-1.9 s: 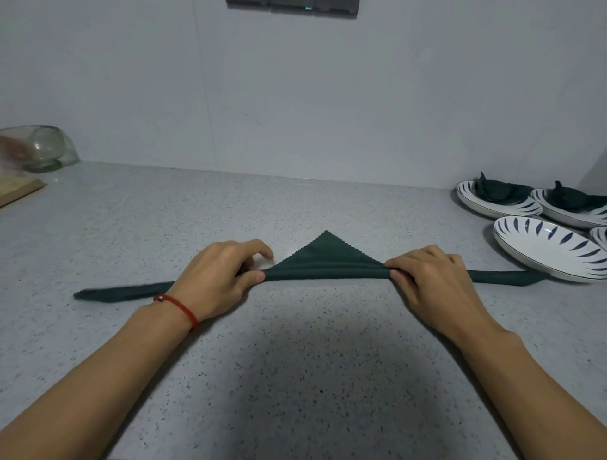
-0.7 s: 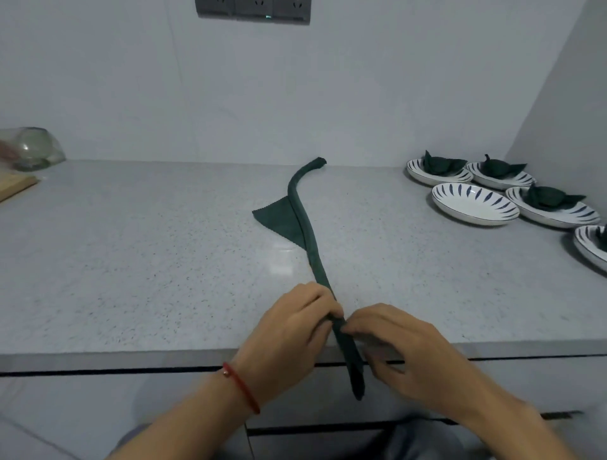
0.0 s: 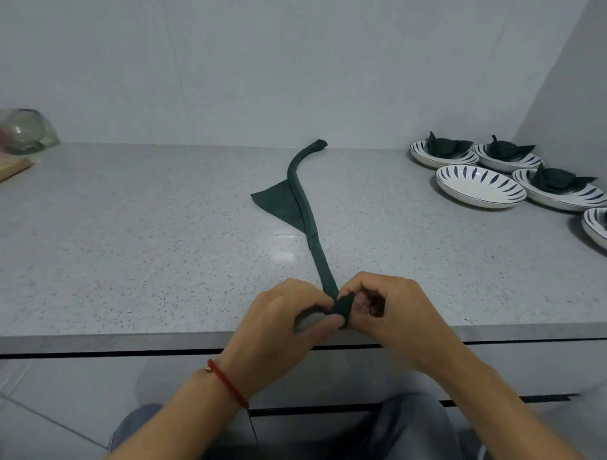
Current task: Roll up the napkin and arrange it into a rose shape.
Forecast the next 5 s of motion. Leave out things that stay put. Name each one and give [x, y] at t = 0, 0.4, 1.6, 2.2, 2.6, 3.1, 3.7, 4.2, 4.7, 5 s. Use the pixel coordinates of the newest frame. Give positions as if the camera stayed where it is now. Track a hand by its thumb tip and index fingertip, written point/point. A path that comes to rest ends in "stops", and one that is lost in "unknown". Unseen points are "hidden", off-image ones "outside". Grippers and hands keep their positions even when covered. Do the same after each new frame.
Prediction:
dark green cloth napkin: [303, 220] [302, 218] [300, 216] [300, 215] [301, 213] [299, 212] [299, 211] [299, 210] stops
left hand: [342, 318]/[338, 307] [334, 308]/[333, 306] [326, 304]/[333, 294] [331, 293]/[333, 295] [330, 299]/[330, 303] [319, 288]/[320, 299] [323, 291]/[321, 290] [323, 276]/[322, 278] [316, 268]/[311, 280] [321, 268]/[318, 269]
right hand: [337, 319]/[340, 311] [346, 308]/[338, 310] [333, 305]/[340, 297] [336, 309]/[332, 298] [331, 295]/[330, 300] [328, 300]/[327, 297] [324, 290]/[324, 287] [323, 281]/[321, 283] [324, 285]/[321, 277] [322, 270]/[319, 272]

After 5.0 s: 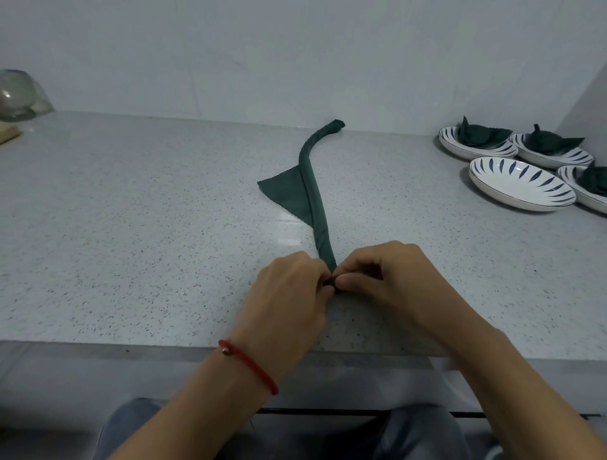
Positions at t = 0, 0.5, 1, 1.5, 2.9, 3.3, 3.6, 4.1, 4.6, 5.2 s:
dark green cloth napkin: [311, 201] [311, 198] [311, 199] [309, 199] [305, 191] [306, 190] [306, 190] [306, 185] [306, 182] [308, 190]
left hand: [336, 277]/[332, 276] [334, 270]/[331, 262] [326, 261]/[327, 265] [321, 253]/[325, 260] [310, 220]/[317, 225] [307, 209]/[311, 216] [308, 204]/[305, 223] [306, 196]/[308, 214] [305, 185]/[314, 192] [308, 193]/[314, 186]
right hand: [336, 278]/[332, 280] [334, 272]/[328, 267] [330, 272]/[333, 263] [327, 266]/[329, 253] [313, 226]/[314, 227] [315, 230]/[318, 216] [312, 222]/[315, 213] [311, 203]/[315, 198] [311, 197]/[316, 206] [310, 175]/[318, 197]

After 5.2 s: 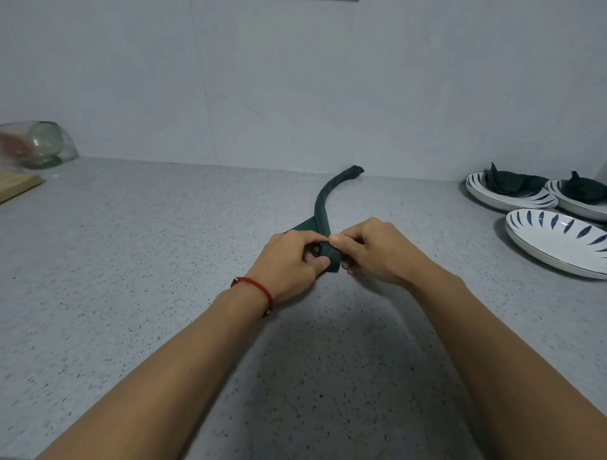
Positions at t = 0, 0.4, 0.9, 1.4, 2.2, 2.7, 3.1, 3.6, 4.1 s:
dark green cloth napkin: [327, 251] [327, 241] [326, 231] [323, 221] [323, 200] [317, 201] [319, 242] [316, 263] [364, 234]
left hand: [327, 256]/[334, 246] [326, 241]/[324, 229] [329, 228]/[323, 233] [327, 230]/[327, 210] [318, 204]/[329, 189] [335, 204]/[322, 200] [324, 221]/[333, 234] [323, 228]/[371, 240] [353, 259]/[364, 218]
right hand: [330, 236]/[338, 259] [328, 248]/[328, 244] [323, 239]/[326, 216] [322, 207]/[329, 227] [322, 199]/[326, 200] [340, 216]/[336, 199] [348, 236]/[349, 242] [338, 260]/[309, 243] [345, 233]/[388, 239]

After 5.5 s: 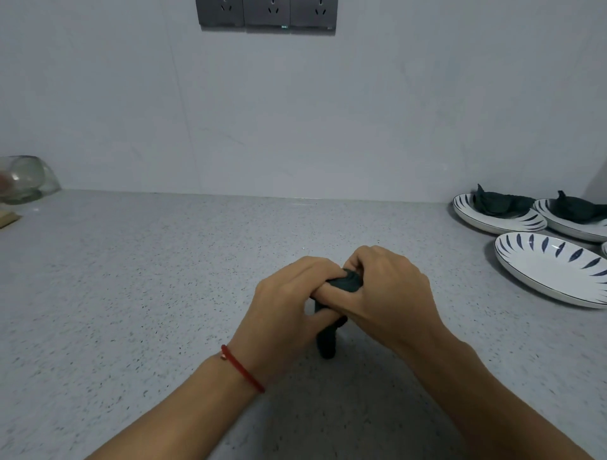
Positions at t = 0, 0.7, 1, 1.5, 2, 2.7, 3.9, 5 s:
dark green cloth napkin: [341, 287] [348, 272] [322, 279] [304, 264] [316, 273] [320, 275] [313, 264] [315, 291]
left hand: [348, 302]/[348, 276] [316, 292]/[332, 255] [344, 286]/[339, 258] [322, 281]/[307, 242] [329, 299]/[326, 251] [331, 303]/[331, 254] [327, 289]/[319, 239] [307, 273]/[310, 279]
right hand: [316, 288]/[350, 287] [324, 297]/[362, 266] [303, 283]/[343, 277] [333, 280]/[329, 274] [332, 283]/[341, 273] [333, 273]/[342, 269] [329, 271]/[335, 269] [315, 283]/[332, 274]

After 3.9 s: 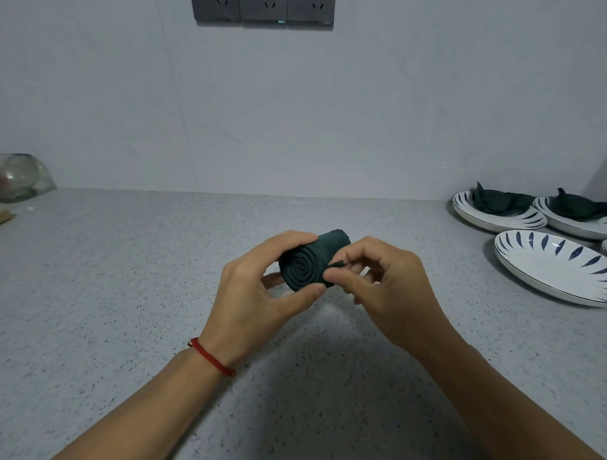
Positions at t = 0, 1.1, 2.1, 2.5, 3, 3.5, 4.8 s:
dark green cloth napkin: [309, 263] [312, 290] [311, 295] [304, 297] [303, 276] [308, 281] [327, 334]
left hand: [324, 288]/[315, 238] [303, 272]/[306, 278] [302, 267]/[308, 270] [301, 270]/[306, 272] [324, 297]/[308, 249] [325, 295]/[317, 261] [316, 292]/[314, 295]
right hand: [326, 270]/[332, 268] [311, 282]/[329, 273] [312, 276]/[313, 273] [306, 278]/[307, 272] [322, 271]/[320, 282] [314, 282]/[325, 266] [327, 282]/[339, 304]

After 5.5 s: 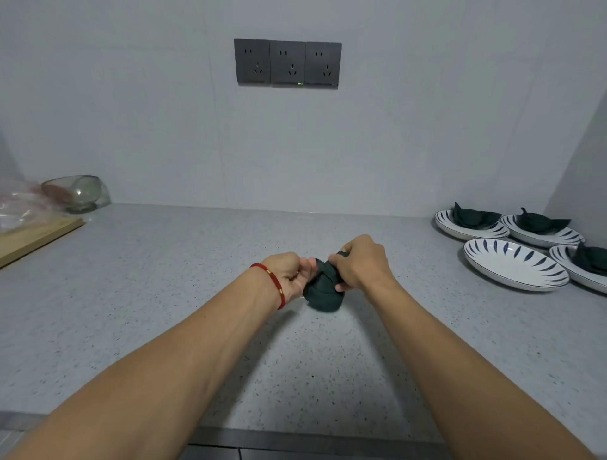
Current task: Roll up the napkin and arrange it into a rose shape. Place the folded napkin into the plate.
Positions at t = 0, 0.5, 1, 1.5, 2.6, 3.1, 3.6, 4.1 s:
dark green cloth napkin: [324, 289] [324, 296] [324, 299] [323, 305] [335, 311] [333, 315] [330, 315] [367, 293]
left hand: [301, 272]/[309, 264] [312, 265]/[314, 269] [302, 282]/[300, 297] [303, 291]/[312, 292] [312, 304]/[316, 312] [306, 307]/[304, 306] [304, 287]/[301, 296] [358, 280]/[350, 285]
right hand: [334, 255]/[339, 266] [333, 256]/[334, 273] [351, 274]/[352, 294] [335, 298]/[329, 296] [335, 293]/[330, 295] [332, 296]/[321, 294] [332, 297]/[342, 286] [373, 282]/[381, 291]

